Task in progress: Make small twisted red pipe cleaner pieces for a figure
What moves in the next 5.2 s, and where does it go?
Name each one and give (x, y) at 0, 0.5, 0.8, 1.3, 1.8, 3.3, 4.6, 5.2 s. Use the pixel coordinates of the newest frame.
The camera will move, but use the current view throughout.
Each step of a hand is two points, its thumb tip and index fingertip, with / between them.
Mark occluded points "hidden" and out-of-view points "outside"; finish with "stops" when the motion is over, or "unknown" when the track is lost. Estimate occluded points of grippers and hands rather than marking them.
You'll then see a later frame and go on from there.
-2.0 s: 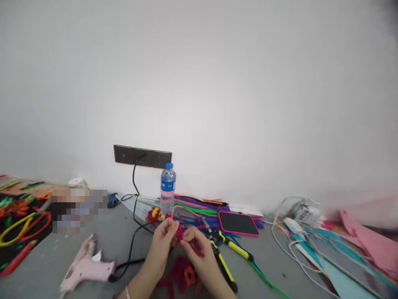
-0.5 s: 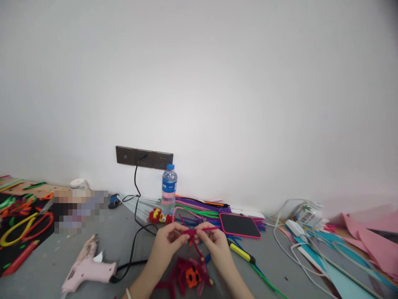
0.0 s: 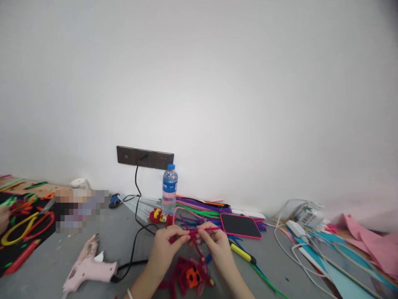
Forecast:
left hand: (190, 235)/(191, 238) (194, 236)/(197, 245) (199, 251)/(196, 260) (199, 249)/(195, 253) (197, 246)/(191, 253) (188, 232)/(181, 241) (191, 237)/(190, 241) (188, 229)/(184, 235)
right hand: (199, 229)/(198, 230) (198, 230)/(197, 236) (194, 245)/(196, 251) (195, 239)/(196, 245) (194, 239)/(196, 243) (191, 236)/(191, 240) (195, 236)/(198, 241) (199, 229)/(200, 236)

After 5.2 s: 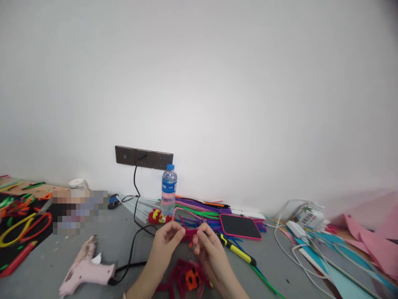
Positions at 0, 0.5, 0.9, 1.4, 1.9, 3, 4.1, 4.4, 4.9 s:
red pipe cleaner piece: hidden (198, 251) (198, 251) (198, 251) (198, 251) (198, 251) (198, 231) stops
left hand: (187, 230)/(183, 236) (190, 233)/(187, 241) (191, 235)/(189, 244) (191, 238)/(188, 246) (192, 241)/(189, 247) (187, 232)/(185, 237) (187, 234)/(186, 232) (189, 234)/(187, 233) (188, 232)/(187, 227)
right hand: (198, 229)/(200, 237) (199, 229)/(201, 234) (199, 231)/(202, 233) (198, 231)/(199, 236) (192, 235)/(193, 239) (195, 233)/(195, 233) (216, 218)/(209, 221) (214, 220)/(208, 223) (212, 222)/(207, 224)

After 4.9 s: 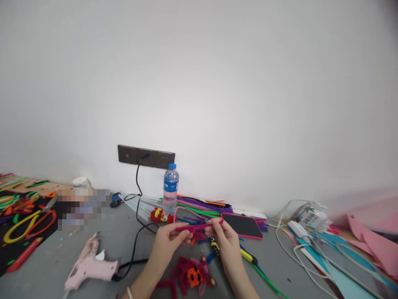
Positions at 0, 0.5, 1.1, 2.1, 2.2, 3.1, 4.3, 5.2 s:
red pipe cleaner piece: (199, 228) (199, 228) (194, 232) (199, 243) (199, 243) (196, 235) (198, 251) (193, 235)
left hand: (190, 231)/(189, 226) (188, 228)/(189, 226) (190, 231)/(192, 232) (195, 237)/(194, 244) (195, 237)/(192, 243) (192, 235)/(186, 254) (203, 268)/(196, 277) (191, 240)/(193, 235)
right hand: (214, 221)/(209, 223) (212, 222)/(208, 225) (197, 232)/(197, 235) (201, 243)/(198, 248) (202, 245)/(200, 249) (204, 231)/(204, 234) (195, 249)/(189, 245) (200, 231)/(200, 235)

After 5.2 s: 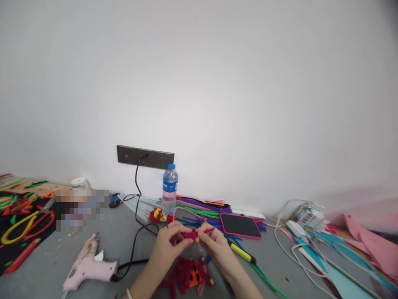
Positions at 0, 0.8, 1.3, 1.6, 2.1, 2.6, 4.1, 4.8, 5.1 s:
red pipe cleaner piece: (192, 235) (195, 237) (193, 238) (193, 234) (193, 233) (190, 233) (195, 259) (191, 261) (191, 261)
left hand: (190, 240)/(192, 235) (192, 241)/(192, 245) (194, 240)/(194, 238) (192, 233)/(189, 233) (191, 231)/(185, 234) (188, 231)/(187, 229) (202, 284)/(198, 283) (201, 285)/(199, 286) (200, 289)/(199, 284)
right hand: (199, 231)/(199, 235) (199, 232)/(199, 238) (195, 236)/(198, 244) (196, 238)/(195, 232) (196, 234)/(198, 236) (194, 237)/(198, 243) (191, 267)/(193, 263) (188, 266)/(182, 242) (188, 270)/(185, 256)

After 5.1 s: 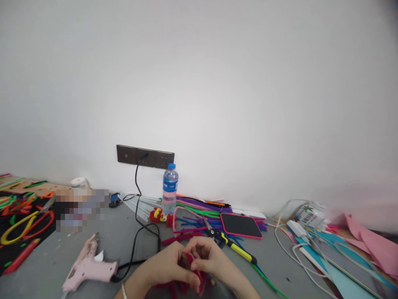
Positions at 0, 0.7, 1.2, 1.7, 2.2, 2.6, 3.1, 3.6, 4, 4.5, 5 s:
red pipe cleaner piece: (192, 261) (196, 240) (193, 240) (194, 235) (194, 234) (194, 234) (192, 237) (190, 234) (192, 234) hidden hidden
red pipe cleaner piece: (171, 239) (171, 239) (171, 239) (171, 239) (171, 239) (171, 239) (171, 239) (171, 239) (171, 239) (190, 237) (190, 244)
left hand: (201, 290)/(200, 284) (198, 244)/(194, 244) (193, 244)/(193, 247) (192, 239)/(192, 244) (192, 239)/(190, 245) (192, 237)/(193, 238) (190, 238)/(190, 244) (184, 229)/(185, 229) (185, 227)/(185, 227) (189, 232)/(183, 232) (193, 237)/(186, 241)
right hand: (189, 270)/(185, 256) (197, 234)/(206, 238) (195, 232)/(205, 238) (196, 235)/(202, 235) (198, 231)/(197, 231) (197, 231)/(195, 233) (193, 232)/(195, 241) (202, 241)/(191, 237) (200, 235)/(198, 235) (195, 233)/(194, 233) (192, 234)/(192, 235)

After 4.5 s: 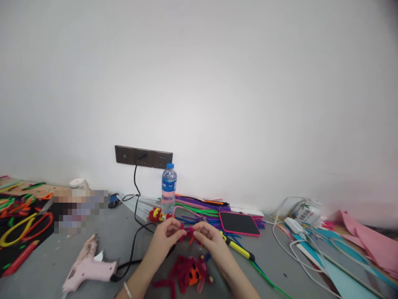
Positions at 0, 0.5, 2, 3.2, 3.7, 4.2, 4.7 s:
red pipe cleaner piece: (187, 234) (187, 241) (191, 235) (194, 234) (195, 239) (191, 231) (189, 232)
left hand: (188, 231)/(181, 231) (191, 235)/(184, 240) (186, 240)/(190, 239) (189, 240)/(192, 243) (191, 243)/(194, 250) (186, 231)/(187, 234) (186, 232)/(188, 233)
right hand: (193, 232)/(193, 232) (191, 233)/(191, 234) (197, 227)/(197, 228) (196, 230)/(195, 235) (197, 237)/(196, 242) (195, 232)/(195, 233) (193, 235)/(192, 236)

